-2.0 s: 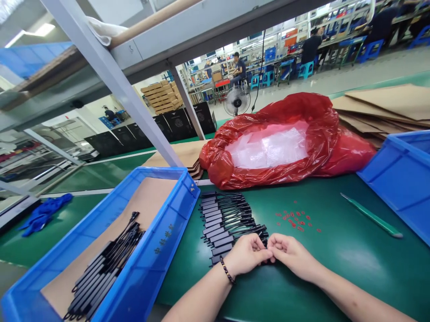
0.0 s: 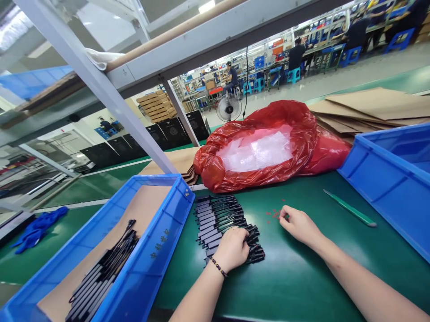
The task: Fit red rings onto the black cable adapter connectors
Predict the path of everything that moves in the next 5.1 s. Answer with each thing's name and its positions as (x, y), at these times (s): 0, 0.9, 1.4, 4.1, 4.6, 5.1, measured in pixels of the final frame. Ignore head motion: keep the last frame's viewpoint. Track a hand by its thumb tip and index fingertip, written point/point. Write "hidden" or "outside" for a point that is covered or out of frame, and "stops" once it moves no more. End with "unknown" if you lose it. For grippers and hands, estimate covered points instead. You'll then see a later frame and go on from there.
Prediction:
black cable adapter: hidden (230, 242) (231, 241) (239, 245) (229, 246) (227, 239)
left hand: (242, 244)/(249, 240) (241, 241)/(247, 239) (254, 234)/(254, 225) (256, 252)/(252, 246) (250, 244)/(250, 240) (251, 236)/(252, 238)
right hand: (281, 218)/(282, 221) (276, 221)/(278, 224) (270, 227)/(274, 228) unknown

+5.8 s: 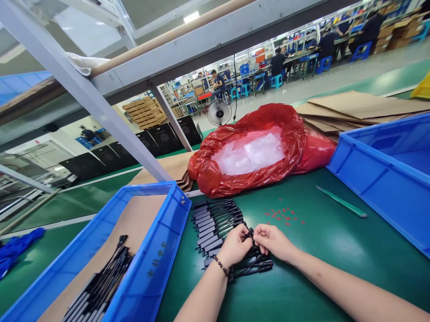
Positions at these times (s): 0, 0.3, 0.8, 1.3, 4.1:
left hand: (251, 241)/(249, 237) (257, 240)/(248, 239) (253, 240)/(252, 239) (252, 236)/(252, 234) (237, 227)/(236, 222)
right hand: (252, 237)/(255, 239) (253, 238)/(256, 240) (256, 228)/(257, 230) (256, 230)/(258, 232) (298, 224)/(292, 223)

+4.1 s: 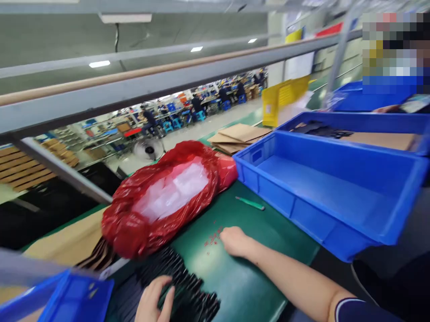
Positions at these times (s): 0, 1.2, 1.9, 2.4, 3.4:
left hand: (170, 289)/(170, 281) (175, 296)/(178, 297) (185, 280)/(190, 279) (182, 277)/(182, 280) (182, 280)/(184, 280)
right hand: (230, 243)/(227, 244) (217, 237)/(217, 237) (177, 280)/(182, 274) (184, 275)/(189, 273) (182, 272)/(186, 269)

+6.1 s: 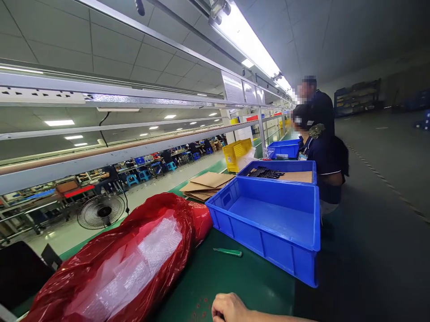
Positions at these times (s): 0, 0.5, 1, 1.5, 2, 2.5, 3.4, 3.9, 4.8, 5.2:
right hand: (217, 319)/(213, 319) (215, 318)/(213, 315) (217, 311)/(218, 318) outside outside outside outside outside outside outside

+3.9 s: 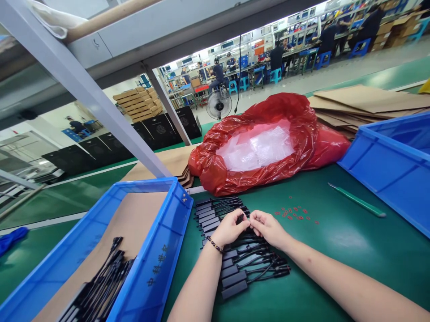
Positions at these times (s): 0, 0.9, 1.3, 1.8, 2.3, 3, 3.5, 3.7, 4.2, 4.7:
left hand: (250, 222)/(246, 224) (248, 217)/(250, 222) (246, 220)/(247, 216) (251, 223)/(247, 222) (252, 226)/(247, 226) (232, 207)/(237, 207) (235, 217)/(242, 206) (236, 219)/(241, 216) (248, 218)/(254, 215) (253, 211)/(253, 213)
right hand: (247, 219)/(252, 225) (280, 211)/(276, 215) (272, 206)/(270, 210) (251, 222)/(253, 224) (246, 226)/(252, 227) (260, 211)/(258, 214) (260, 211)/(259, 214) (259, 212)/(257, 215) (257, 212)/(255, 216) (257, 210)/(256, 213)

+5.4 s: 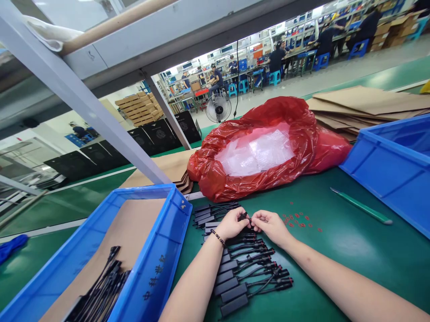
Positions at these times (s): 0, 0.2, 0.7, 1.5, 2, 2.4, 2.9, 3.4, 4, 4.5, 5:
left hand: (249, 221)/(248, 220) (253, 221)/(246, 222) (251, 218)/(250, 220) (249, 217)/(247, 215) (248, 215)/(245, 215) (250, 216)/(245, 218) (248, 218)/(248, 217) (246, 217)/(246, 213) (250, 216)/(245, 218) (247, 214)/(247, 214) (226, 201)/(232, 200)
right hand: (250, 219)/(253, 223) (250, 218)/(252, 223) (268, 210)/(266, 213) (305, 212)/(303, 216) (251, 214)/(250, 215) (250, 215)/(251, 219) (249, 215)/(249, 216) (255, 205)/(256, 207) (246, 213)/(250, 218) (256, 207)/(256, 211) (295, 202)/(291, 206)

